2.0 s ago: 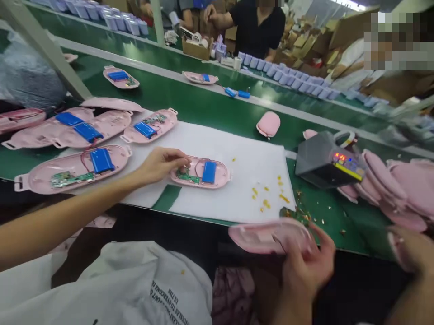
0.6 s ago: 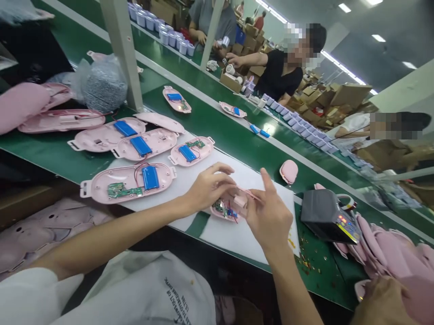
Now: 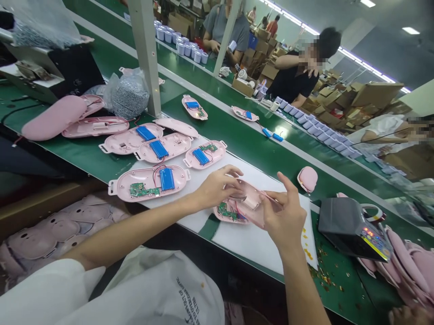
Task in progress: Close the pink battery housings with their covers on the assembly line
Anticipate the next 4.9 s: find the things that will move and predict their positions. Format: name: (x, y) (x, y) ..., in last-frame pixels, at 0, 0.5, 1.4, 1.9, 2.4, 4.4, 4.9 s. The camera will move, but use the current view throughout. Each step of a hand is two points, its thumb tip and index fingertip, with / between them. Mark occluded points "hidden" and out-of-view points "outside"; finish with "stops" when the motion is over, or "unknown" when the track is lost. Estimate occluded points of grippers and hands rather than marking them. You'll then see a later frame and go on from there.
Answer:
pink cover with wires: (252, 202) (240, 198) (231, 196) (233, 200) (236, 201) (299, 171) (299, 171)
pink housing with blue battery: (194, 107) (194, 107) (194, 107) (194, 107) (194, 107) (194, 107) (217, 155)
left hand: (241, 191)/(241, 194) (236, 195)/(225, 182) (225, 188)/(223, 186) (234, 192)/(234, 188) (229, 194)/(233, 190) (243, 130)/(239, 124) unknown
right hand: (265, 196)/(277, 176) (237, 190)/(236, 187) outside (241, 187)/(240, 192) (233, 190)/(241, 192) unknown

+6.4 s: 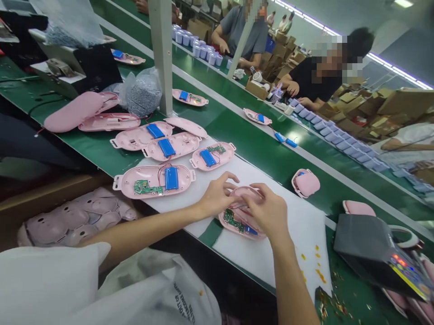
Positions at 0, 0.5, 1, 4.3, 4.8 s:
pink cover with wires: (247, 204) (257, 206) (258, 204) (304, 171) (304, 171)
pink housing with blue battery: (213, 155) (213, 155) (213, 155) (247, 218) (238, 229)
left hand: (244, 200)/(236, 185) (248, 199)/(243, 192) (247, 199)/(243, 193) (236, 186)/(239, 186) (238, 218)/(240, 222)
right hand: (250, 198)/(253, 192) (405, 282)/(367, 270) unknown

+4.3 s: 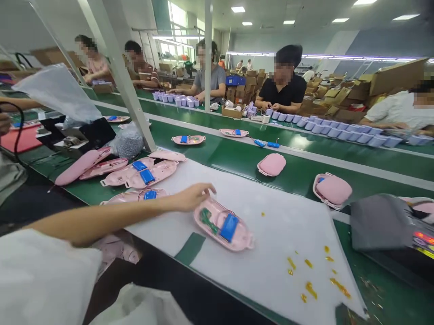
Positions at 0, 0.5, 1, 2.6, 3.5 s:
pink housing with blue battery: (222, 225) (206, 237) (215, 235) stops
pink cover with wires: hidden (248, 236) (237, 218) (225, 209) (216, 210)
left hand: (204, 193)/(210, 194) (206, 225)/(212, 230) (207, 213)/(210, 215) (215, 207)/(216, 203) (204, 210)/(212, 207)

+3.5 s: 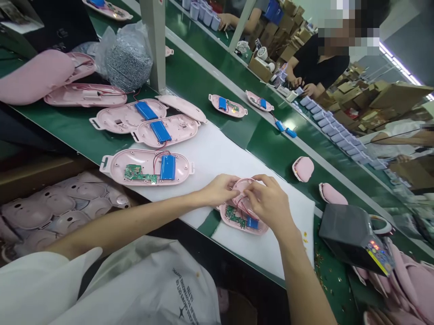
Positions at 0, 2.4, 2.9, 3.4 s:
pink cover with wires: (247, 196) (308, 172) stops
pink housing with blue battery: (228, 106) (227, 167) (242, 207) (243, 206)
left hand: (239, 195)/(246, 193) (250, 147)/(243, 146) (233, 214)/(232, 217) (241, 195)/(238, 192)

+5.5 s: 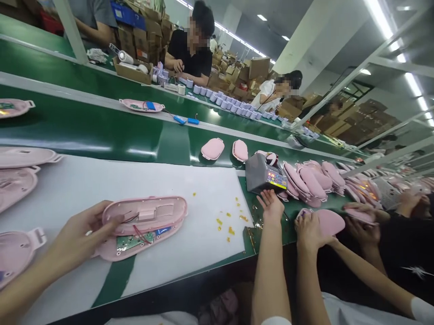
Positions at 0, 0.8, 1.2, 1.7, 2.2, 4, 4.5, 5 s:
pink cover with wires: (145, 214) (81, 223) (85, 222) (73, 223) (80, 224) (181, 142) stops
pink housing with blue battery: (15, 255) (15, 255) (15, 255) (15, 255) (15, 255) (15, 255) (86, 235) (144, 220)
left hand: (125, 215)/(119, 224) (103, 220)/(112, 216) (100, 222)/(112, 215) (95, 220)/(104, 216) (97, 223)/(103, 221) (81, 221)/(88, 203) unknown
right hand: (304, 206)/(306, 214) (109, 208)/(116, 214) (120, 206)/(122, 210) (110, 204)/(116, 212) (113, 205)/(121, 204) unknown

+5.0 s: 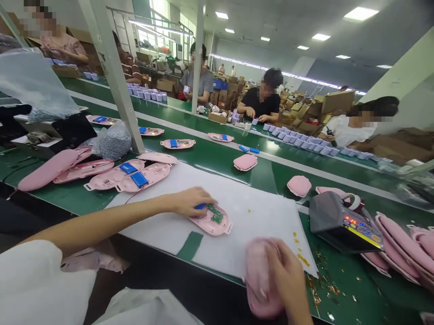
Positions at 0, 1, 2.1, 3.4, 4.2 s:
pink housing with blue battery: (209, 215) (206, 215) (194, 214) stops
pink cover with wires: hidden (243, 207) (223, 206) (206, 207) (212, 208)
left hand: (205, 212)/(213, 204) (184, 212)/(200, 214) (197, 196)/(200, 199) (201, 196)/(195, 188) (201, 193)/(201, 197)

